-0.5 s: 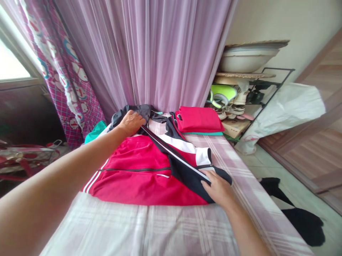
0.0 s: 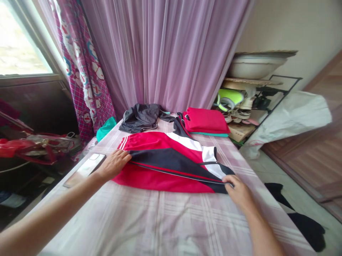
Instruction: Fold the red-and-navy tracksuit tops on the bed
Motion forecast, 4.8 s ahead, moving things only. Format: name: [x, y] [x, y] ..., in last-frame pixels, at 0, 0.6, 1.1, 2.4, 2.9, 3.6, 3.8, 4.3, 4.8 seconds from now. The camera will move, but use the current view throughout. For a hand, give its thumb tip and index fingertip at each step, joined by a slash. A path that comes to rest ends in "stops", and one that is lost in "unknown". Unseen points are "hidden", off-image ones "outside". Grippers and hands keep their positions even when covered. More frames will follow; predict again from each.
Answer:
red, navy and white zip-up tracksuit top: [170, 161] [168, 161] [164, 162] [164, 162] [162, 162] [165, 163] [168, 166] stops
left hand: [129, 158]/[131, 159] [122, 173]/[126, 173] [141, 164]/[140, 156] [142, 166]/[142, 157] [138, 164]/[140, 162] [142, 168]/[144, 161] [146, 171]/[147, 163] stops
right hand: [227, 184]/[223, 181] [230, 188]/[222, 185] [157, 159]/[158, 150] [182, 174]/[181, 164] [222, 174]/[227, 169] [225, 173]/[226, 168] [230, 178]/[233, 174] [233, 177]/[238, 173] [215, 168]/[218, 158]

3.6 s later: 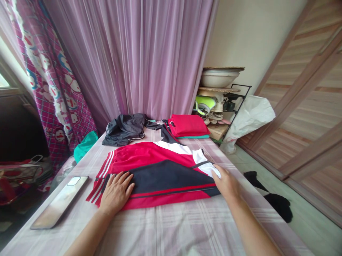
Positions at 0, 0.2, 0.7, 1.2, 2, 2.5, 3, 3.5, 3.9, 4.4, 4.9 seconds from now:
left hand: [134, 185]/[134, 176] [138, 187]/[138, 177] [137, 189]/[139, 178] [139, 187]/[141, 176] [135, 191]/[138, 182] [124, 207]/[130, 190] [132, 179]/[127, 186] [129, 174]/[125, 186] [128, 170]/[123, 181] [131, 173]/[126, 181] [132, 174]/[127, 183]
right hand: [213, 172]/[212, 167] [217, 176]/[219, 172] [219, 175]/[222, 170] [203, 169]/[205, 159] [187, 178]/[187, 171] [200, 175]/[197, 175] [203, 175]/[200, 174] [203, 177]/[201, 175] [201, 178]/[200, 173] [199, 173]/[198, 172] [181, 169]/[179, 168]

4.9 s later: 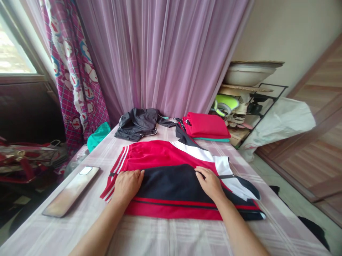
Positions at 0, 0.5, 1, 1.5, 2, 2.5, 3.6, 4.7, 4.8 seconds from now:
red, navy and white zip-up tracksuit top: [175, 177] [174, 177] [175, 176] [173, 176] [170, 177] [175, 179] [171, 184] [177, 183] [177, 184]
left hand: [143, 170]/[137, 179] [142, 171]/[137, 182] [143, 170]/[137, 177] [126, 148]/[125, 149] [133, 148]/[132, 147] [118, 151]/[121, 147] [127, 151]/[128, 153] [123, 156]/[128, 156] [123, 158]/[128, 158]
right hand: [197, 172]/[193, 170] [201, 173]/[197, 173] [200, 173]/[194, 172] [207, 148]/[204, 147] [200, 149]/[200, 149] [215, 154]/[211, 155] [180, 135]/[181, 133] [237, 160]/[233, 162] [231, 169]/[227, 171]

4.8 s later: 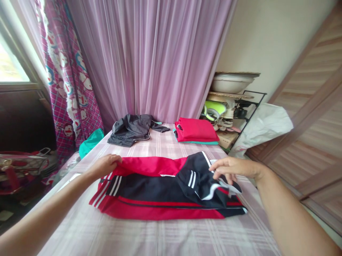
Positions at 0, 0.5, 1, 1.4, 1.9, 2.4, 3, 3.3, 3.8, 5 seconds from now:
red, navy and white zip-up tracksuit top: [167, 187] [168, 190] [171, 179] [170, 182] [167, 179] [164, 180] [165, 181] [166, 180] stops
left hand: [115, 164]/[120, 164] [123, 159]/[122, 158] [131, 152]/[129, 150] [123, 150]/[121, 150] [124, 156]/[122, 151] [124, 158]/[118, 148] [123, 153]/[121, 152] [120, 156]/[120, 154] [135, 157]/[136, 153] [143, 157]/[141, 152]
right hand: [214, 170]/[212, 173] [197, 157]/[198, 157] [209, 151]/[209, 149] [186, 154]/[184, 150] [150, 156]/[149, 155] [140, 136]/[138, 137] [139, 139]/[136, 139] [132, 161]/[128, 162] [141, 157]/[141, 161] [171, 157]/[171, 151]

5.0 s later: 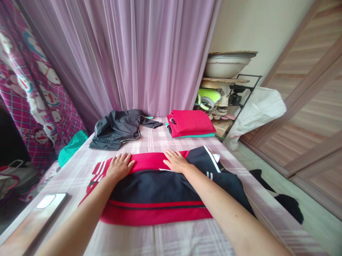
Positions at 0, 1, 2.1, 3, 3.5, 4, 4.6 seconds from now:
left hand: [134, 161]/[132, 155] [130, 163]/[124, 155] [122, 164]/[120, 157] [122, 164]/[120, 159] [121, 164]/[119, 159] [121, 164]/[119, 159] [117, 164]/[116, 156]
right hand: [166, 158]/[166, 150] [177, 148]/[176, 142] [161, 156]/[161, 149] [179, 156]/[179, 151] [185, 159]/[185, 152] [184, 163]/[183, 156] [188, 162]/[185, 157]

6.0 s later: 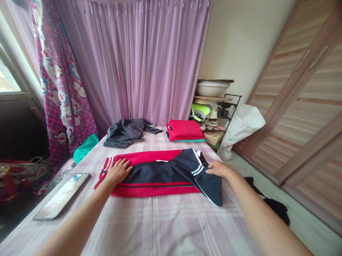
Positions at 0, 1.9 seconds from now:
left hand: [131, 168]/[130, 161] [117, 155]/[110, 161]
right hand: [207, 171]/[210, 173] [182, 149]/[181, 144]

